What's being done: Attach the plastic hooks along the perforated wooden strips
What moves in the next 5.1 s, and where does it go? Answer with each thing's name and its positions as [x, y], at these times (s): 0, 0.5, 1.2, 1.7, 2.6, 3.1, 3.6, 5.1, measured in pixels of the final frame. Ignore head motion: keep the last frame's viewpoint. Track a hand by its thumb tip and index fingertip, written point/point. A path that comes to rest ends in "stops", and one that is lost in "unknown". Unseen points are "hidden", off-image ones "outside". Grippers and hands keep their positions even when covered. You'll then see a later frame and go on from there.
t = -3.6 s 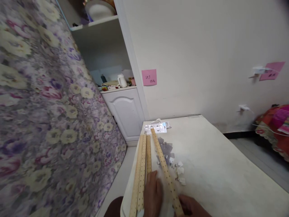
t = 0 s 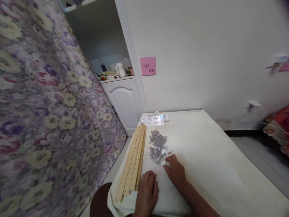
perforated wooden strip: [139, 156] [139, 156] [139, 156] [139, 156] [135, 156] [135, 155] [131, 159] [131, 159]
left hand: [156, 182]/[157, 175] [156, 182]/[158, 176] [155, 185]/[158, 180] [136, 186]/[133, 173] [130, 186]/[126, 171] [130, 183]/[126, 175] [155, 185]/[156, 174] [133, 161]/[150, 169]
right hand: [167, 164]/[166, 161] [167, 165]/[164, 164] [167, 166]/[165, 167] [167, 166]/[165, 167] [167, 166]/[165, 167] [167, 165]/[165, 167] [173, 174]/[170, 176] [190, 152]/[174, 173]

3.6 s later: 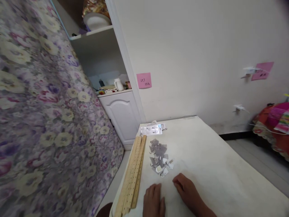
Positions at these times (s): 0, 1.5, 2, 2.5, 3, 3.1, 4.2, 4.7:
perforated wooden strip: [138, 168] [138, 168] [138, 168] [138, 168] [138, 168] [138, 168] [148, 158] [172, 159]
left hand: [161, 197]/[161, 185] [139, 168]/[156, 176] [140, 164]/[155, 175] [142, 166]/[156, 176] [143, 166]/[157, 175] [143, 166]/[156, 175] [149, 186]/[146, 185] [183, 213]/[179, 196]
right hand: [177, 183]/[175, 185] [190, 154]/[179, 176] [189, 152]/[178, 176] [189, 153]/[179, 177] [189, 154]/[180, 177] [189, 154]/[180, 177] [164, 190]/[164, 180] [189, 191]/[183, 172]

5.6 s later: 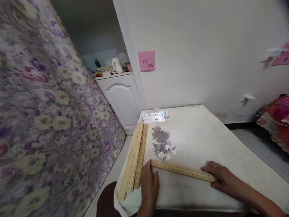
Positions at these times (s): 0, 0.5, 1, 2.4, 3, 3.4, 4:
perforated wooden strip: [190, 172] [200, 175] stops
white plastic hook: hidden [167, 154] [167, 150] [157, 174] [157, 173] [155, 167] [155, 163]
left hand: [154, 172]/[150, 161] [154, 172]/[150, 161] [154, 172]/[151, 162] [154, 172]/[157, 176] [156, 172]/[157, 172] [154, 169]/[155, 169] [154, 168]/[156, 167]
right hand: [214, 181]/[201, 170] [169, 154]/[165, 153] [168, 150]/[167, 152] [157, 174]/[159, 171] [158, 172]/[158, 170] [160, 170]/[156, 165] [159, 163]/[155, 160]

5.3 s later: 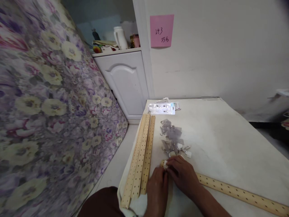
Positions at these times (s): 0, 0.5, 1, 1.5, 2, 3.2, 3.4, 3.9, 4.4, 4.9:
white plastic hook: [166, 164] [166, 164] [166, 165] [165, 164] [166, 162] [166, 161] [166, 161] [166, 162] [167, 161] [161, 159]
left hand: [165, 173]/[167, 176] [166, 172]/[168, 174] [166, 173]/[167, 175] [166, 173]/[167, 176] [166, 172]/[167, 167] [166, 172]/[166, 168] [167, 172]/[166, 168] [168, 173]/[165, 168] [170, 172]/[164, 167] [167, 179]/[166, 181]
right hand: [170, 168]/[166, 167] [170, 168]/[167, 170] [172, 170]/[167, 167] [173, 169]/[168, 164] [174, 166]/[168, 162] [174, 172]/[167, 167] [175, 173]/[167, 168] [176, 171]/[168, 166] [211, 188]/[209, 175] [220, 193]/[214, 184]

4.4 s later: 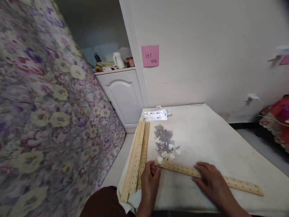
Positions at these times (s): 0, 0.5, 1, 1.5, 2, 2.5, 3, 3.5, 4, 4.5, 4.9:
perforated wooden strip: [204, 176] [206, 180] [198, 185] [196, 186] [190, 185] stops
white plastic hook: [177, 152] [177, 152] [177, 152] [177, 152] [175, 151] [173, 156] [163, 166] stops
left hand: [161, 167]/[157, 164] [159, 171]/[158, 174] [159, 172]/[159, 175] [159, 172]/[159, 174] [159, 171]/[160, 174] [159, 171]/[160, 174] [159, 172]/[159, 169] [161, 174]/[164, 174] stops
right hand: [196, 178]/[194, 168] [202, 181]/[199, 174] [195, 187]/[195, 182] [192, 182]/[191, 178] [175, 159]/[170, 154] [175, 160]/[172, 157] [167, 167]/[163, 166] [169, 167]/[161, 164] [170, 168]/[162, 162] [169, 167]/[163, 161] [166, 165]/[164, 162]

